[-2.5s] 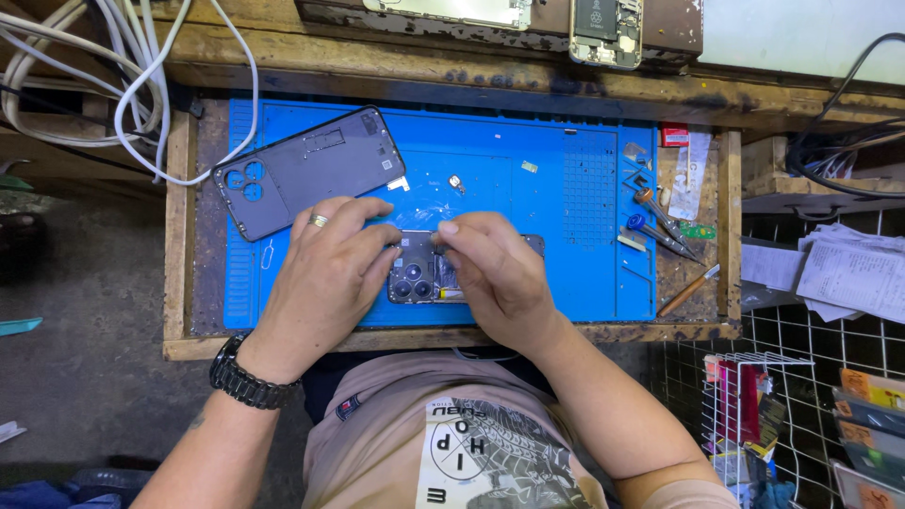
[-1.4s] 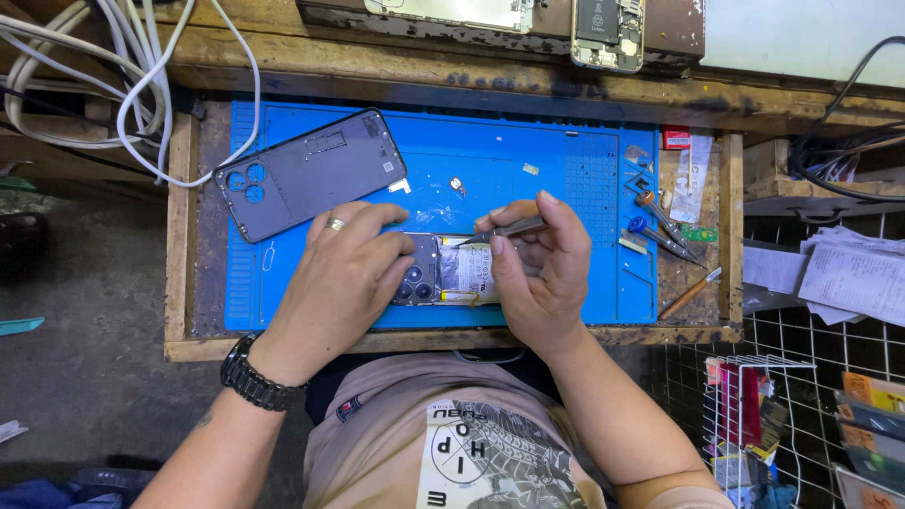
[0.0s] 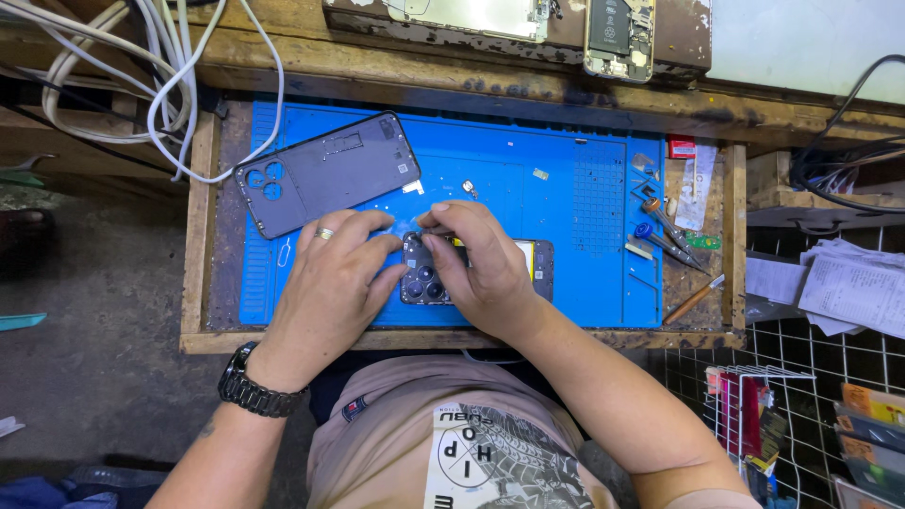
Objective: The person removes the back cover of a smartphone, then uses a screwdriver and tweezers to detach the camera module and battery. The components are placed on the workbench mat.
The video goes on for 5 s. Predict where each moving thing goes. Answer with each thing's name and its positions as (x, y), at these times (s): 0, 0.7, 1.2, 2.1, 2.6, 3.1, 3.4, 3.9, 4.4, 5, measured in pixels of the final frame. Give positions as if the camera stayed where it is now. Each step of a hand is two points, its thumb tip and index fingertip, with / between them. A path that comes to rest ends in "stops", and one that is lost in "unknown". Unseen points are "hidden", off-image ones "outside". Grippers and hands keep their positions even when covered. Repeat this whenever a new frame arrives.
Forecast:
silver precision screwdriver: (431, 229) hidden hidden (428, 232) (424, 244) hidden hidden hidden (434, 271) hidden
right hand: (428, 239)/(437, 209) (419, 233)/(404, 207) (415, 242)/(395, 212) (437, 234)/(432, 195) (436, 247)/(429, 215) (407, 263)/(396, 236) (421, 244)/(409, 215) (416, 253)/(398, 215) (434, 281)/(444, 243) (410, 310)/(402, 291)

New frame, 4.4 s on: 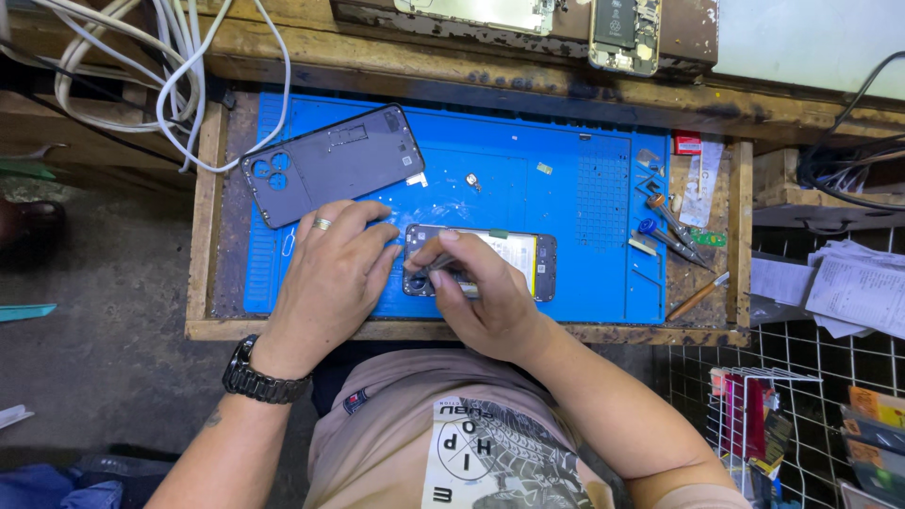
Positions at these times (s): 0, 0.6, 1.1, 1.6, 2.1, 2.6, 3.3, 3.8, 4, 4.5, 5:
silver precision screwdriver: (437, 263) hidden hidden hidden hidden (438, 266) hidden hidden hidden (454, 279) (446, 284)
right hand: (437, 274)/(446, 235) (412, 303)/(404, 283) (409, 306)/(378, 287) (408, 311)/(382, 297) (412, 311)/(396, 286) (445, 273)/(446, 243) (419, 277)/(411, 250) (426, 283)/(407, 258) (425, 278)/(413, 251) (455, 287)/(471, 252) (446, 293)/(447, 262)

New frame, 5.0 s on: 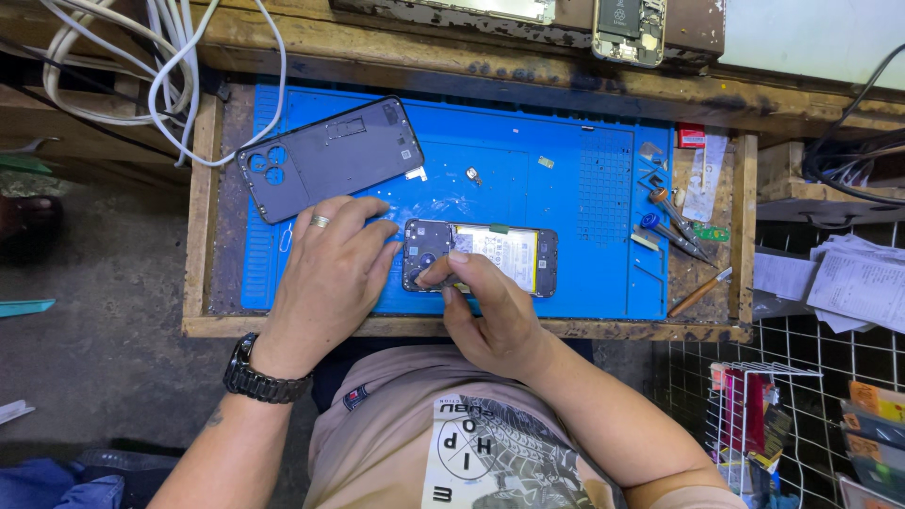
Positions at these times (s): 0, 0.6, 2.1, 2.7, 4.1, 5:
silver precision screwdriver: (447, 280) hidden (493, 283) (476, 289) hidden (491, 248)
right hand: (447, 288)/(448, 258) (426, 309)/(401, 296) (486, 289)/(513, 257) (475, 293)/(493, 262) (460, 295)/(451, 275) (487, 256)/(510, 219)

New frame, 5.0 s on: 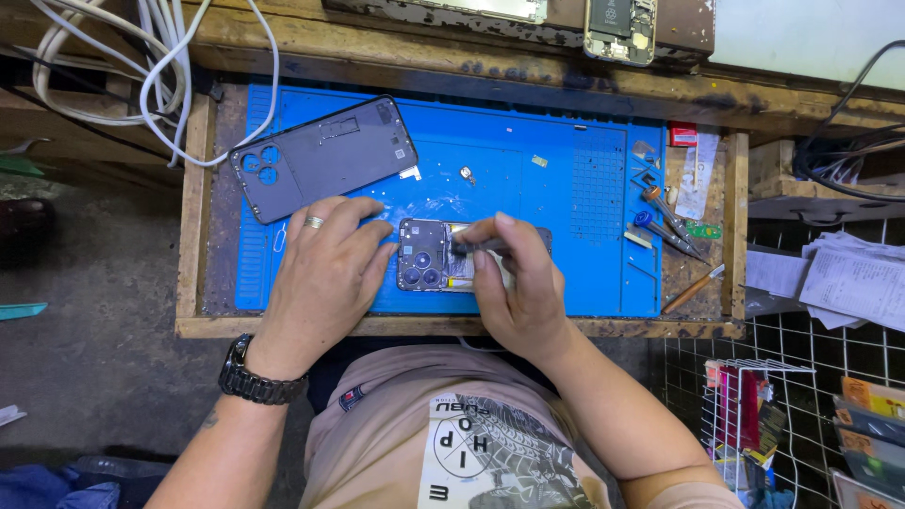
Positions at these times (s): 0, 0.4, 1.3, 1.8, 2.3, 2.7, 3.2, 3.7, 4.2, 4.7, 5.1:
silver precision screwdriver: (484, 245) (471, 235) (591, 218) (636, 251) stops
brown-handled blade tool: (692, 290) (692, 290) (692, 290) (684, 294) (680, 297) (719, 267) (671, 299) (470, 332) (446, 314) stops
left hand: (390, 253)/(387, 230) (392, 253)/(387, 230) (409, 303)/(407, 233) (408, 298)/(404, 232) (415, 298)/(407, 235) (416, 297)/(408, 235) (415, 301)/(415, 231) (418, 304)/(417, 232) (420, 300)/(418, 228) stops
right hand: (482, 256)/(504, 217) (467, 244)/(482, 209) (563, 235)/(601, 193) (640, 274)/(635, 245) (693, 304)/(691, 282) (755, 280)/(740, 258) (652, 295)/(663, 286) (461, 331)/(473, 320) (445, 330)/(446, 325) (447, 346)/(440, 328) (443, 332)/(446, 321)

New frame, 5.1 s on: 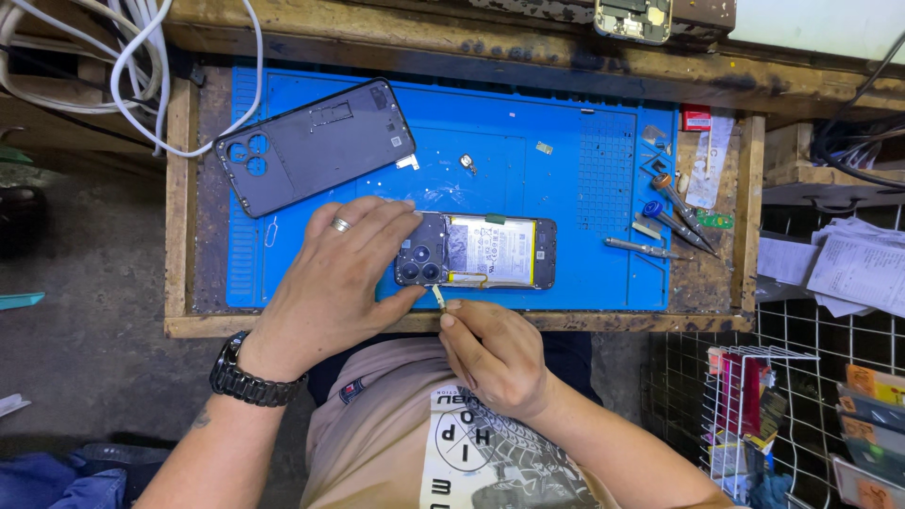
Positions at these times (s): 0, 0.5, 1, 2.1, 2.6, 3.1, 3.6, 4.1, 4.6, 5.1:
silver precision screwdriver: (642, 249) (642, 249) (642, 249) (641, 241) (599, 205) (425, 213) (420, 215) (415, 216) (464, 198) (468, 194)
brown-handled blade tool: (445, 310) (444, 309) (527, 296) hidden hidden (450, 244) (429, 257) (435, 242) (496, 226) (511, 222)
left hand: (420, 294)/(415, 215) (420, 295)/(414, 214) (420, 297)/(417, 213) (417, 299)/(409, 206) (418, 298)/(410, 209) (421, 299)/(415, 208) (420, 297)/(411, 200) (421, 299)/(405, 183) (429, 296)/(416, 202) (414, 224)/(403, 221)
right hand: (443, 326)/(447, 315) (447, 339)/(441, 323) (549, 324)/(547, 310) (656, 256)/(662, 240) (581, 233)/(657, 166) (436, 228)/(443, 186) (424, 244)/(411, 213) (437, 228)/(423, 191) (479, 213)/(498, 161) (481, 210)/(521, 162)

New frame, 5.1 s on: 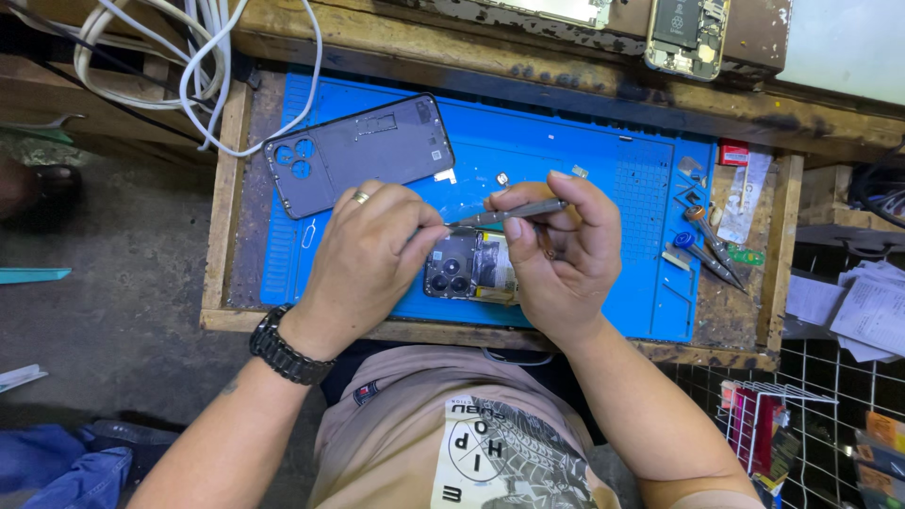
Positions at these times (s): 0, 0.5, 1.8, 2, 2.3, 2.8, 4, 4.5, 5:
silver precision screwdriver: (509, 213) (544, 193) (500, 223) (478, 220) (470, 220) (456, 245) (462, 231) (483, 222) (474, 250)
brown-handled blade tool: (544, 243) (579, 225) (520, 253) (492, 254) (488, 253) (480, 258) (479, 248) (493, 252) (489, 284)
dark phone back cover: (359, 154) (359, 154) (359, 154) (359, 154) (359, 154) (360, 151) (392, 171) stops
left hand: (443, 234)/(433, 231) (418, 245)/(420, 228) (447, 301)/(440, 215) (445, 303)/(438, 213) (436, 282)/(432, 224) (379, 223)/(367, 190) (386, 231)/(380, 213) (427, 253)/(423, 227) (437, 308)/(435, 230)
right hand: (511, 226)/(556, 183) (545, 202)/(598, 172) (494, 234)/(525, 193) (470, 230)/(490, 203) (466, 228)/(480, 201) (456, 237)/(450, 202) (465, 231)/(464, 191) (476, 233)/(505, 187) (462, 263)/(482, 224)

